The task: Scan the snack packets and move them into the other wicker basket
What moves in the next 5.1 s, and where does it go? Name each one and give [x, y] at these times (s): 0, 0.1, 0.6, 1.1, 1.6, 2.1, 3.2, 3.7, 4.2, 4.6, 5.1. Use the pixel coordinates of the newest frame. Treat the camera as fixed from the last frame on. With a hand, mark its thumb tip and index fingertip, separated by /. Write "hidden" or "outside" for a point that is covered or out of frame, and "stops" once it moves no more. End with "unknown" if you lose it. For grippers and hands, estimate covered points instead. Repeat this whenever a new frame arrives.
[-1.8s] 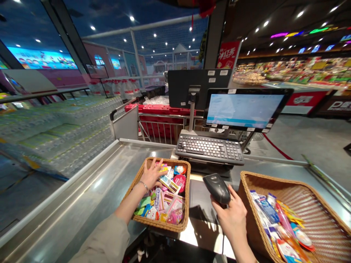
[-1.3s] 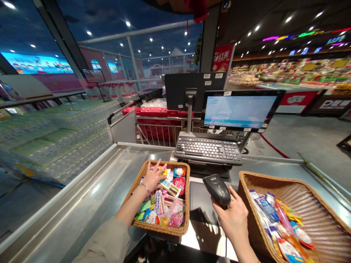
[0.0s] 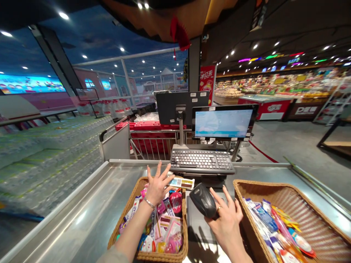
black handheld barcode scanner: [203, 200] [203, 201] [201, 203] [202, 204] [213, 203] [231, 206] [299, 226] [326, 239] [276, 215] [248, 201] [217, 195]
white Dove chocolate bar: [181, 183] [182, 182] [184, 181] [185, 181] [193, 181] [206, 181] [238, 197] [262, 211] stops
left hand: [174, 187]/[174, 177] [175, 186]/[176, 176] [177, 185]/[177, 175] [179, 185]/[179, 174] [187, 183]/[188, 173] [201, 183]/[202, 172] [235, 191]/[241, 184] [250, 191]/[260, 179] [231, 193]/[232, 173] [208, 195]/[207, 176] [184, 202]/[182, 183]
right hand: [210, 213]/[206, 205] [209, 212]/[206, 206] [208, 212]/[204, 204] [210, 214]/[205, 206] [220, 215]/[216, 205] [237, 219]/[233, 207] [292, 233]/[304, 228] [319, 246]/[328, 246] unknown

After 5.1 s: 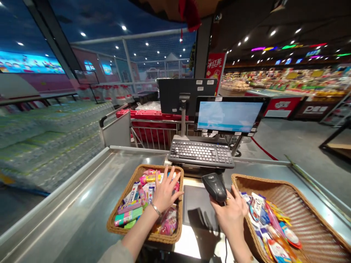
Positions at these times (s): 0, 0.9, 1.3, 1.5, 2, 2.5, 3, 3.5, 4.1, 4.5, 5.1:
black handheld barcode scanner: [214, 187] [193, 190] [195, 190] [195, 190] [198, 190] [198, 191] [199, 192] [199, 192] [200, 191] [201, 190] [203, 191]
long white and blue snack bar: hidden [151, 205] [151, 205] [152, 203] [165, 187] [156, 195] [156, 195] [160, 198] [160, 193] [162, 183] [173, 177]
left hand: [180, 191]/[181, 173] [152, 192]/[152, 184] [155, 188]/[152, 192] [157, 186]/[154, 190] [159, 178]/[161, 180] [141, 185]/[145, 188] [146, 191]/[155, 182] [159, 203]/[161, 193] [159, 194]/[160, 190] [160, 186]/[161, 181] [170, 179]/[171, 174]
right hand: [213, 196]/[216, 191] [192, 200]/[194, 198] [194, 201]/[195, 198] [196, 201]/[196, 199] [198, 200]/[199, 196] [198, 201]/[199, 197] [199, 201]/[200, 198] [199, 201]/[200, 198] [201, 202]/[202, 197] [201, 202]/[202, 198] [204, 202]/[203, 195]

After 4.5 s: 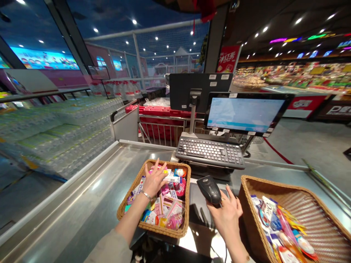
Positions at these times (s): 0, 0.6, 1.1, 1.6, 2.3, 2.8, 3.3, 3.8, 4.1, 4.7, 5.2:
black handheld barcode scanner: [210, 189] [211, 191] [215, 193] [216, 195] [216, 196] [219, 195] [233, 198] [256, 206] [270, 213] [318, 237] outside
long white and blue snack bar: [170, 179] [181, 173] [190, 174] [195, 174] [195, 172] [197, 172] [206, 175] [220, 180] [228, 184] [244, 195] [258, 207]
left hand: [168, 181]/[169, 177] [177, 175]/[178, 171] [186, 175]/[187, 171] [191, 175]/[191, 170] [192, 174]/[192, 170] [193, 174]/[194, 169] [203, 175]/[203, 170] [218, 181]/[219, 174] [228, 184]/[230, 178] [248, 192]/[252, 188] [265, 188]/[288, 183]
right hand: [209, 201]/[210, 196] [212, 201]/[211, 194] [216, 204]/[214, 195] [220, 208]/[217, 199] [221, 210]/[217, 204] [225, 208]/[221, 201] [235, 210]/[234, 201] [254, 216]/[259, 206] [263, 220]/[272, 213] [310, 244]/[323, 243] outside

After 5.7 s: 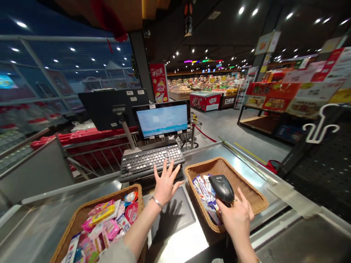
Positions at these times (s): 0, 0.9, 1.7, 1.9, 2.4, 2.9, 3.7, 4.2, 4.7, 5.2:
black handheld barcode scanner: [218, 194] [180, 193] [161, 200] [159, 200] [157, 198] [158, 198] [164, 199] stops
yellow snack packet: [103, 213] [103, 213] [103, 213] [103, 213] [103, 213] [101, 216] [115, 224] [120, 223] [121, 228] [122, 214]
left hand: [182, 180]/[182, 165] [138, 206]/[135, 189] [103, 228]/[99, 212] [99, 229]/[96, 214] [99, 226]/[101, 216] [95, 222]/[99, 220] [107, 225]/[108, 220] [120, 236]/[120, 218] [118, 234]/[121, 221] [120, 217]/[121, 213]

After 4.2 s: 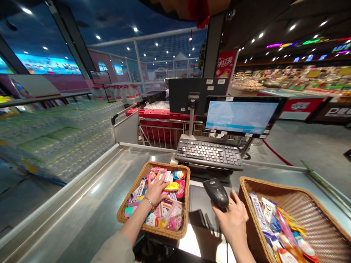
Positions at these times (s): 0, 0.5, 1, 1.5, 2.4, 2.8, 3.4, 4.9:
black handheld barcode scanner: [216, 192] [219, 193] [218, 193] [216, 193] [221, 198] [221, 198] [227, 200] [337, 246]
yellow snack packet: [171, 186] [171, 190] [177, 181] [188, 176] [198, 174] [199, 174] [205, 174] [291, 229]
left hand: [169, 195]/[171, 183] [168, 193]/[171, 185] [174, 182]/[175, 180] [186, 179]/[186, 175] [195, 176]/[195, 174] [196, 175]/[197, 173] [201, 176]/[202, 173] [266, 198]/[290, 197]
right hand: [213, 202]/[217, 196] [217, 204]/[221, 197] [216, 203]/[218, 194] [218, 205]/[216, 198] [226, 213]/[221, 207] [226, 213]/[221, 207] [232, 214]/[227, 204] [325, 251]/[335, 250]

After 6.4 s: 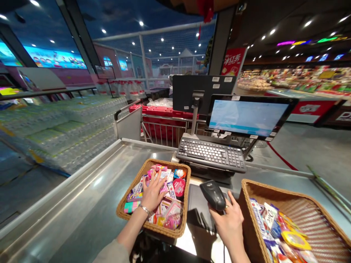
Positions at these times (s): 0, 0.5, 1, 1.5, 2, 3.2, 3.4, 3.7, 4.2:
pink chocolate bar: [159, 207] [159, 207] [157, 202] [166, 186] [168, 190] [169, 183] [173, 180] [180, 176] [189, 176]
left hand: [164, 190]/[167, 178] [159, 188]/[158, 184] [162, 185]/[158, 186] [158, 172]/[158, 176] [156, 180]/[154, 178] [163, 188]/[163, 180] [166, 183]/[166, 176] [173, 179]/[172, 172] [183, 178]/[181, 171]
right hand: [211, 205]/[215, 198] [208, 203]/[212, 197] [208, 203]/[213, 196] [210, 203]/[214, 197] [211, 204]/[214, 197] [211, 205]/[212, 196] [209, 205]/[209, 198] [211, 207]/[209, 204] [213, 209]/[209, 205]

